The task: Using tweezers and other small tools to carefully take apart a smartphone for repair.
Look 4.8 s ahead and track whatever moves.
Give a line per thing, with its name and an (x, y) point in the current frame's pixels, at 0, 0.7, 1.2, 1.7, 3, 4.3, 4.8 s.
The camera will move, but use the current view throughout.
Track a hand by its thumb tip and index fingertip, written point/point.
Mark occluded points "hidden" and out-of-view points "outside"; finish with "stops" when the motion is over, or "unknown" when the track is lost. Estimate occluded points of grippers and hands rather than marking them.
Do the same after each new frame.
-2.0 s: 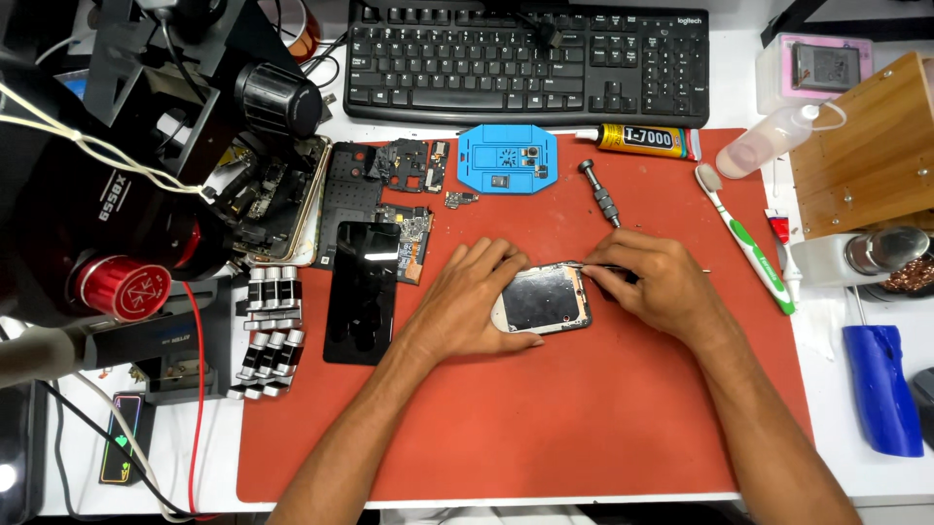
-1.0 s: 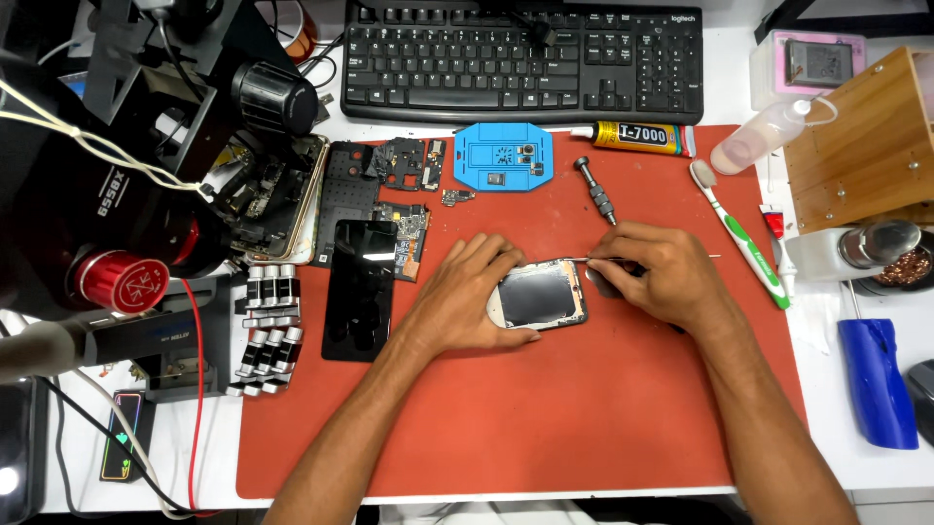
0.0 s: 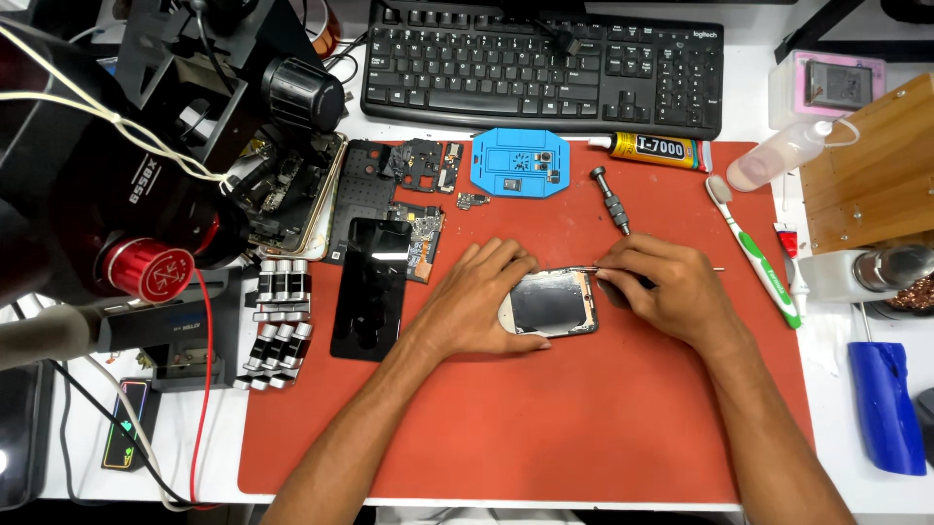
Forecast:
left hand: (542, 346)/(538, 274) (543, 348)/(539, 274) (547, 346)/(540, 274) (543, 344)/(538, 273) (541, 285)/(539, 271) (464, 237)/(459, 236) (459, 235)/(463, 233)

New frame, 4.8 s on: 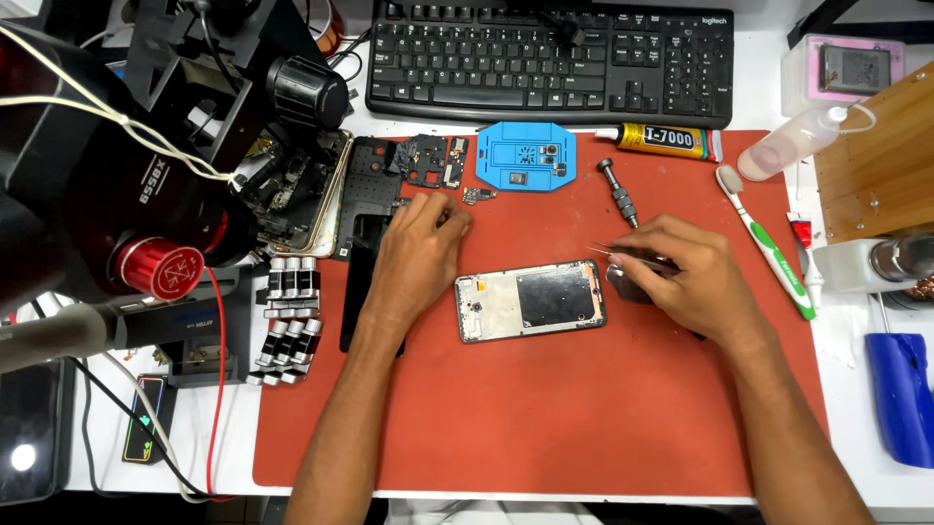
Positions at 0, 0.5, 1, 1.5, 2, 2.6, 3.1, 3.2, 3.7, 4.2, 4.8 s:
metal tweezers: (652, 258) (653, 259) (663, 256) (665, 258) (666, 257) (664, 257) (643, 267) (634, 272) (627, 273) (623, 274) (621, 279)
left hand: (463, 228)/(467, 227) (533, 273)/(540, 261) (557, 275)/(571, 264) (560, 261)/(559, 254) (552, 251)/(547, 252) (548, 266)/(548, 265) (547, 267)/(550, 265) (549, 270)/(551, 270) (512, 266)/(519, 268) (437, 195)/(424, 217) (453, 222)/(456, 227)
right hand: (616, 258)/(615, 247) (617, 255)/(616, 240) (626, 254)/(625, 236) (626, 255)/(627, 239) (627, 254)/(628, 236) (626, 256)/(626, 239) (604, 265)/(600, 244) (586, 278)/(585, 250) (588, 282)/(584, 253) stops

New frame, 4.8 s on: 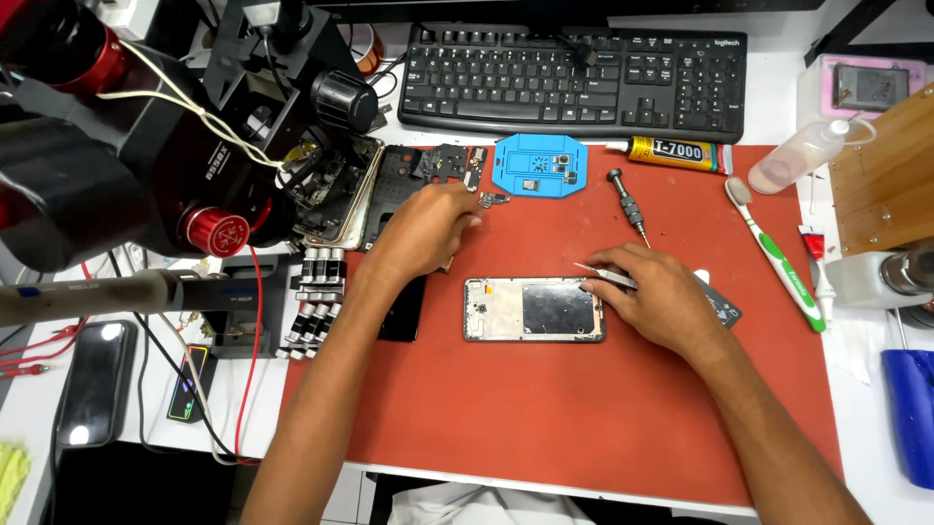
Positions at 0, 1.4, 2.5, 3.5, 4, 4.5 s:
metal tweezers: (626, 281) (644, 286) (627, 290) (627, 286) (607, 292) (611, 280)
left hand: (468, 222)/(471, 227) (541, 351)/(535, 278) (539, 348)/(537, 281) (535, 350)/(544, 279) (536, 352)/(545, 249) (535, 321)/(540, 252)
right hand: (590, 284)/(587, 260) (614, 288)/(614, 284) (589, 285)/(591, 288) (591, 283)/(598, 286) (574, 284)/(576, 290) (585, 279)/(587, 277)

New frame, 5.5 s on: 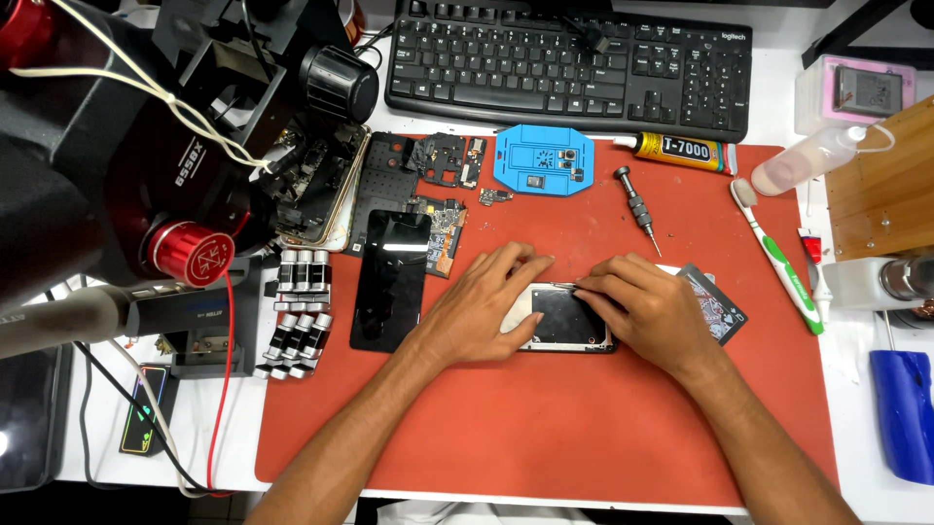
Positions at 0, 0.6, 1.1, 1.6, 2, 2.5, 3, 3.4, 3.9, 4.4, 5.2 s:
smartphone frame: (541, 316) (543, 317) (544, 317) (543, 317) (543, 316) (544, 317) (545, 316) (543, 317) (544, 318) (548, 319) (565, 322)
metal tweezers: (617, 289) (616, 289) (617, 291) (617, 291) (610, 303) (614, 296) (618, 291) (619, 286) (624, 296) (608, 298) (602, 300)
left hand: (535, 317)/(553, 265) (537, 305)/(547, 281) (540, 303)/(545, 283) (539, 303)/(543, 286) (540, 297)/(554, 291) (485, 237)/(488, 235) (472, 226)/(479, 221) (496, 262)/(497, 242) (516, 364)/(515, 286) (518, 363)/(522, 283) (505, 363)/(514, 288)

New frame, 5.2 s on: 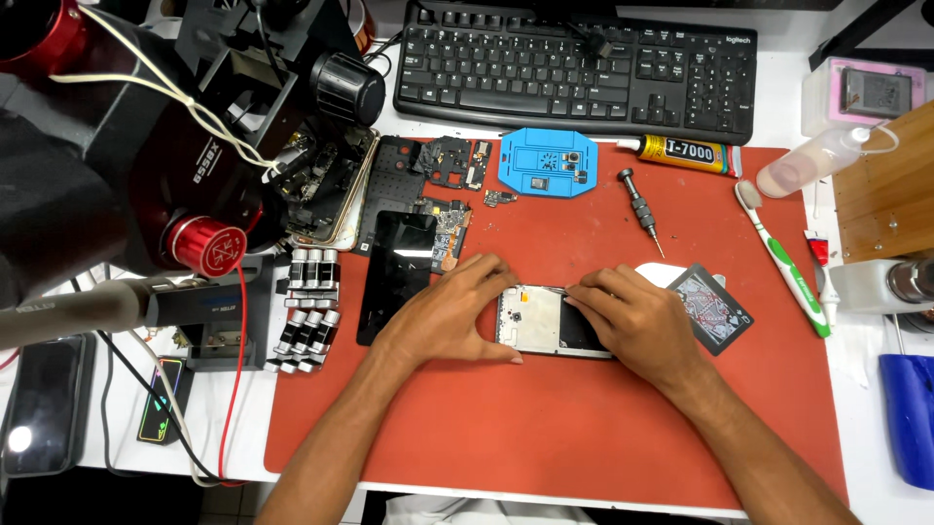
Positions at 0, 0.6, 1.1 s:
metal tweezers: (606, 300) (586, 295) (582, 295)
left hand: (510, 362)/(519, 288) (520, 368)/(531, 266) (522, 371)/(534, 259)

